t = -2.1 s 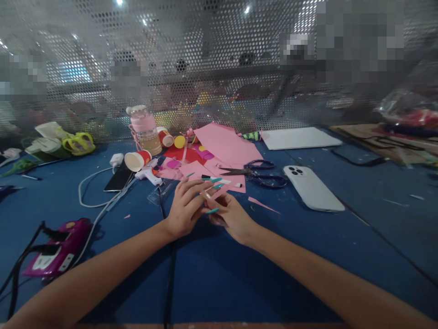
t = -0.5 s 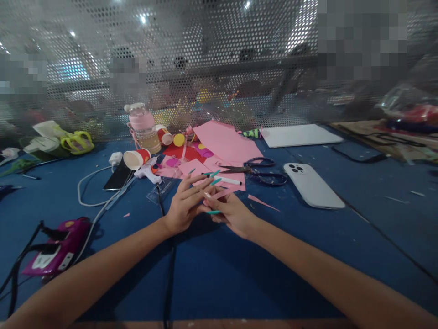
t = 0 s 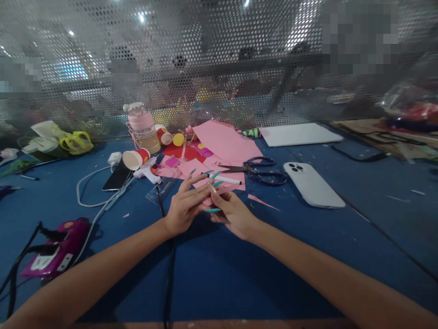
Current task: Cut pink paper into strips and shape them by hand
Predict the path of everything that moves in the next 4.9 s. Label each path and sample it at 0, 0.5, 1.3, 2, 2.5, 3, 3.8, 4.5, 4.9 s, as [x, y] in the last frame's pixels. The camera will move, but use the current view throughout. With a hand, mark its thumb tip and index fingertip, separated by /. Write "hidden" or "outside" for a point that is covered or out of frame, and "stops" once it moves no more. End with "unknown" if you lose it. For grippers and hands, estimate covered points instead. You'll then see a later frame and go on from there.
small pink paper strip: [209, 200] [207, 200] [210, 200] [216, 194] [216, 195] [207, 200] [208, 198] [209, 202] [212, 205]
left hand: [209, 210]/[217, 186] [208, 209]/[216, 185] [213, 217]/[222, 185] [210, 207]/[218, 187] [209, 209]/[219, 193] [207, 208]/[217, 189] [208, 203]/[216, 185] [209, 208]/[220, 194] [212, 216]/[227, 196]
right hand: [209, 191]/[208, 202] [211, 192]/[210, 200] [207, 198]/[210, 201] [205, 196]/[210, 198] [206, 193]/[206, 201] [208, 189]/[204, 200] [207, 190]/[206, 201] [207, 198]/[206, 204] [206, 203]/[209, 209]

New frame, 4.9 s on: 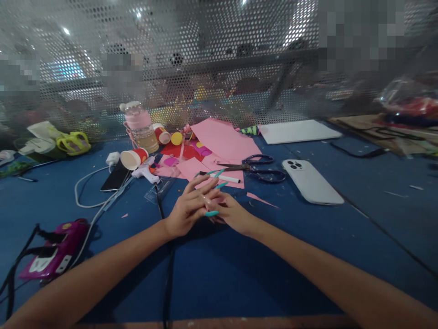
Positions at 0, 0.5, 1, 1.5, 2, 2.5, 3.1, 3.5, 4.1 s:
small pink paper strip: [210, 205] [206, 197] [204, 197] [205, 201] [207, 201] [206, 200] [207, 200] [207, 207] [206, 191]
left hand: [211, 215]/[225, 195] [206, 208]/[211, 184] [206, 205]/[210, 181] [208, 205]/[218, 185] [209, 211]/[214, 182] [208, 208]/[214, 187] [210, 210]/[214, 183] [211, 209]/[212, 182] [201, 189]/[199, 198]
right hand: [204, 202]/[208, 208] [207, 188]/[203, 201] [204, 189]/[203, 202] [203, 196]/[207, 206] [202, 195]/[208, 204] [210, 188]/[207, 205] [208, 191]/[206, 205] [205, 203]/[213, 208] [208, 187]/[215, 195]

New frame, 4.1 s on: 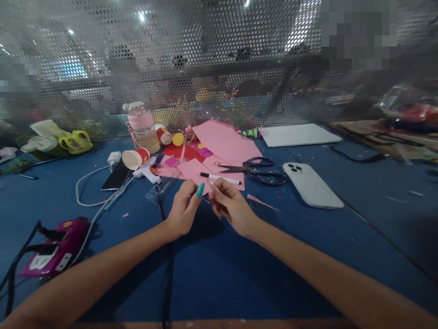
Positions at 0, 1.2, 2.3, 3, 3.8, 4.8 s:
small pink paper strip: [207, 192] [208, 197] [205, 196] [207, 196] [209, 196] [211, 201]
left hand: [203, 190]/[200, 199] [207, 193]/[206, 205] [201, 192]/[197, 204] [210, 193]/[206, 204] [209, 192]/[204, 207] [211, 194]/[203, 208]
right hand: [209, 188]/[216, 196] [208, 193]/[209, 208] [207, 194]/[209, 210] [210, 193]/[212, 208] [211, 193]/[213, 208] [207, 203]/[211, 204]

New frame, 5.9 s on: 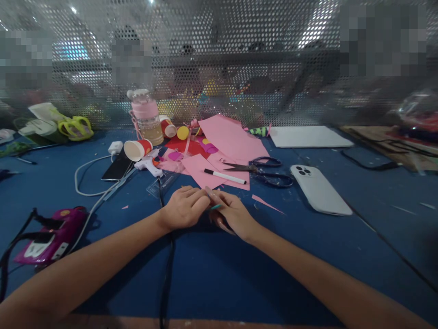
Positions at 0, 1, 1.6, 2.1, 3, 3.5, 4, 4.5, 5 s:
left hand: [208, 202]/[204, 209] [211, 191]/[204, 204] [210, 185]/[204, 199] [212, 190]/[203, 202] [205, 189]/[203, 200] [205, 191]/[204, 202] [204, 190]/[205, 202] [205, 192]/[207, 203] [208, 194]/[207, 204]
right hand: [208, 190]/[212, 210] [213, 201]/[214, 207] [210, 200]/[212, 204] [209, 203]/[211, 205] [212, 190]/[211, 203] [213, 190]/[212, 204] stops

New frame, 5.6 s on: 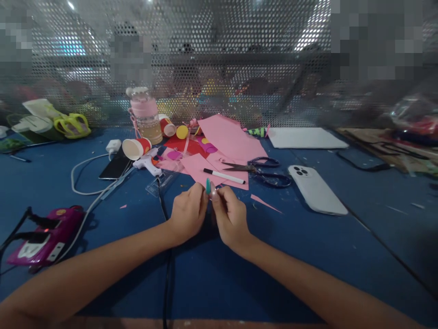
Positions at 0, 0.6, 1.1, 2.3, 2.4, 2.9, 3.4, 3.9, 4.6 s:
left hand: [204, 190]/[203, 201] [204, 189]/[202, 201] [200, 182]/[198, 195] [208, 192]/[206, 203] [209, 192]/[207, 203] [204, 190]/[203, 198] [201, 186]/[201, 199] [204, 191]/[203, 199] [206, 192]/[207, 201]

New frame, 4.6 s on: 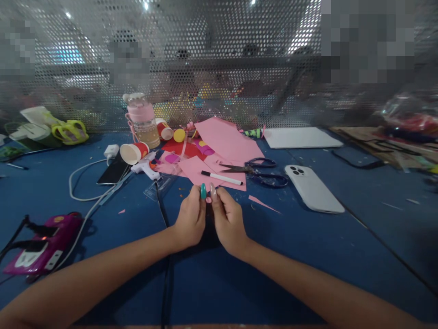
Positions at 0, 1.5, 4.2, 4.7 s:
cut pink paper sheet: [213, 173] [213, 173] [202, 175] [215, 173]
left hand: [204, 195]/[205, 204] [213, 207]/[209, 207] unknown
right hand: [212, 193]/[212, 208] [217, 199]/[220, 212] [221, 179]/[221, 171] [220, 181]/[219, 165]

